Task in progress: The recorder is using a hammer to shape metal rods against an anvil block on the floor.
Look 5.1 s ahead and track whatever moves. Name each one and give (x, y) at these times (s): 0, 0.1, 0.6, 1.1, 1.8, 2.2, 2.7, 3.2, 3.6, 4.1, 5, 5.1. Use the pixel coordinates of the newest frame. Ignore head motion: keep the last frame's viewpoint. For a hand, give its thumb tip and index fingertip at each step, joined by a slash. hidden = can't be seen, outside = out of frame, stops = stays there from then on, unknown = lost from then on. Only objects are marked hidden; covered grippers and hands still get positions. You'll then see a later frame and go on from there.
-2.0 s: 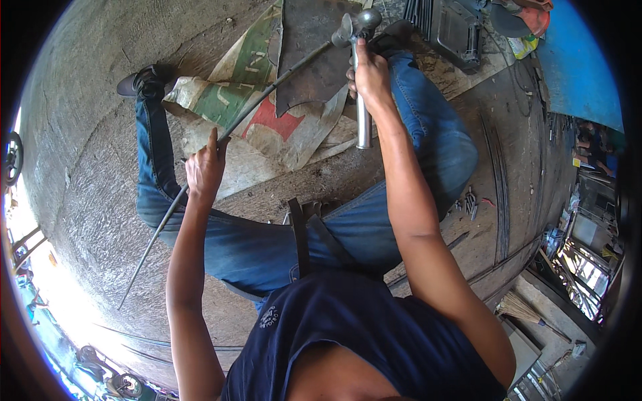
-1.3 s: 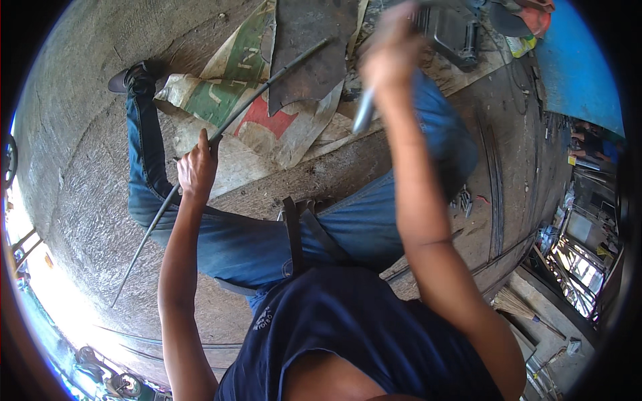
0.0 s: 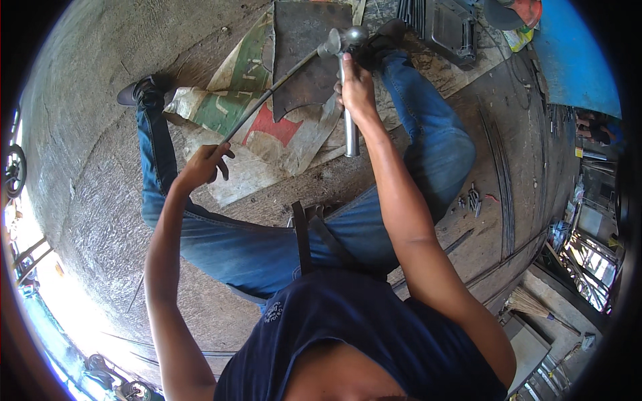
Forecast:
ball-peen hammer with metal handle: (344, 62) (353, 61) (353, 50) (372, 95) (359, 60) (356, 55) (341, 49) (344, 47) (367, 59) (345, 54) (372, 70) (371, 68)
left hand: (228, 145)/(231, 159) (230, 145)/(228, 154) (228, 147)/(219, 147) (227, 145)/(217, 151) (230, 147)/(221, 154) (228, 144)/(221, 143) (230, 142)/(222, 152) stops
right hand: (345, 54)/(342, 78) (357, 53)/(350, 77) (347, 49)/(343, 73) (392, 15)/(386, 30) (368, 52)/(355, 74) (361, 45)/(350, 68) (343, 40)/(342, 65) (359, 29)/(359, 52) (374, 50)/(362, 71) (350, 46)/(347, 74) (380, 56)/(366, 76) (379, 56)/(365, 76)

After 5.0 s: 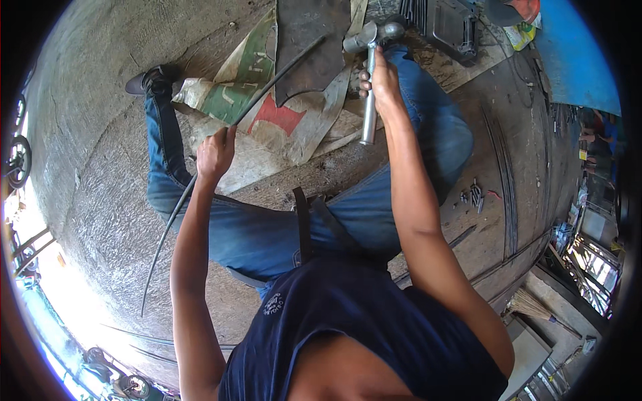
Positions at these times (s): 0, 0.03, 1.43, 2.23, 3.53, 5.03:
ball-peen hammer with metal handle: (371, 58) (370, 57) (372, 49) (354, 38) (349, 39) (354, 52)
right hand: (379, 46)/(366, 65) (378, 45)/(366, 64) (380, 38)/(367, 58) (360, 22)/(354, 46) (348, 34)/(345, 63) (359, 45)/(351, 66)

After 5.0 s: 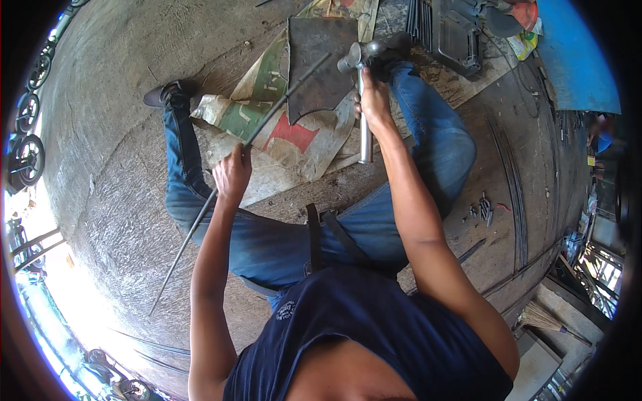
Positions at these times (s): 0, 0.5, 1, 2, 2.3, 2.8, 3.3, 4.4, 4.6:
ball-peen hammer with metal handle: (361, 74) (333, 71) (321, 87) (388, 69) (374, 70) (367, 69) (347, 59) (378, 74) (361, 64)
left hand: (248, 148)/(243, 150) (249, 150)/(243, 148) (258, 153)/(249, 159) (254, 155)/(249, 150) (244, 148)/(240, 145) (242, 144)/(245, 153) (246, 144)/(244, 148) (248, 143)/(240, 137) (248, 144)/(243, 135)
right hand: (365, 67)/(359, 88) (329, 74)/(330, 96) (317, 87)/(325, 98) (397, 60)/(382, 79) (383, 61)/(369, 80) (372, 62)/(362, 83) (343, 55)/(347, 80) (382, 61)/(374, 81) (363, 53)/(361, 75)

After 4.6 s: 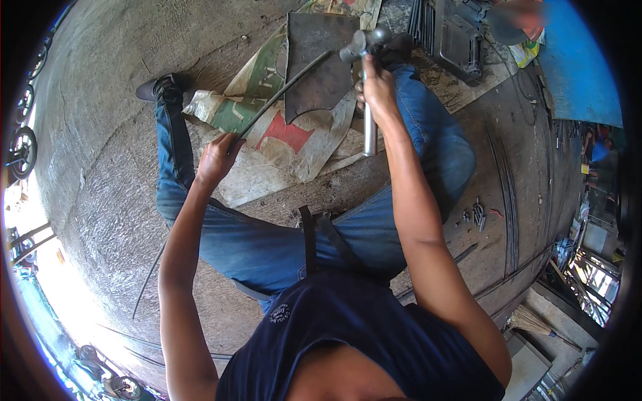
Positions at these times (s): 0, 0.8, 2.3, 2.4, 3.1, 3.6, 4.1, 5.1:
ball-peen hammer with metal handle: (364, 64) (427, 7) (419, 35) (413, 48) (378, 64) (355, 54) (351, 56) (357, 45)

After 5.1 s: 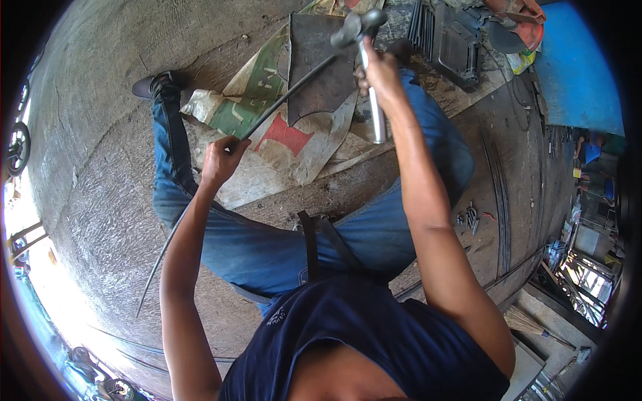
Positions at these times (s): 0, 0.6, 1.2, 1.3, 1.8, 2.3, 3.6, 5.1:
ball-peen hammer with metal handle: (363, 50) (378, 68) (359, 59) (358, 62) (442, 48) (386, 80) (352, 108) (357, 89)
right hand: (364, 36)/(361, 62) (380, 59)/(376, 82) (358, 55)/(358, 81) (354, 58)/(356, 83) outside (390, 72)/(382, 92) (357, 98)/(348, 100) (359, 85)/(353, 89)

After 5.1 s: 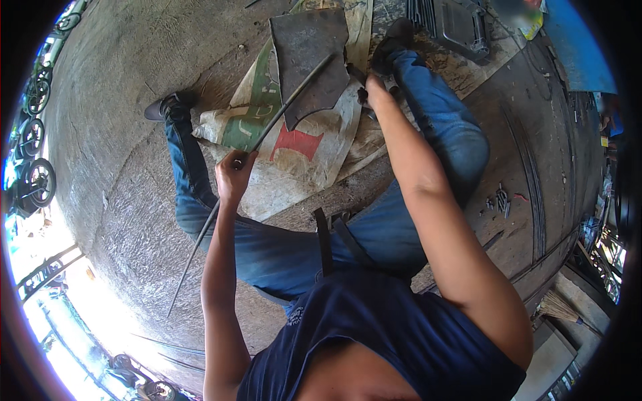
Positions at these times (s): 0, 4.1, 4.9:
long thin metal rod: (258, 143) (237, 159) (234, 172)
ball-peen hammer with metal handle: (361, 80) (368, 95) (368, 95)
left hand: (252, 156)/(244, 160) (157, 262)/(158, 253) (242, 171)/(232, 158)
right hand: (362, 77)/(357, 81) (247, 160)/(251, 136) (232, 164)/(239, 154)

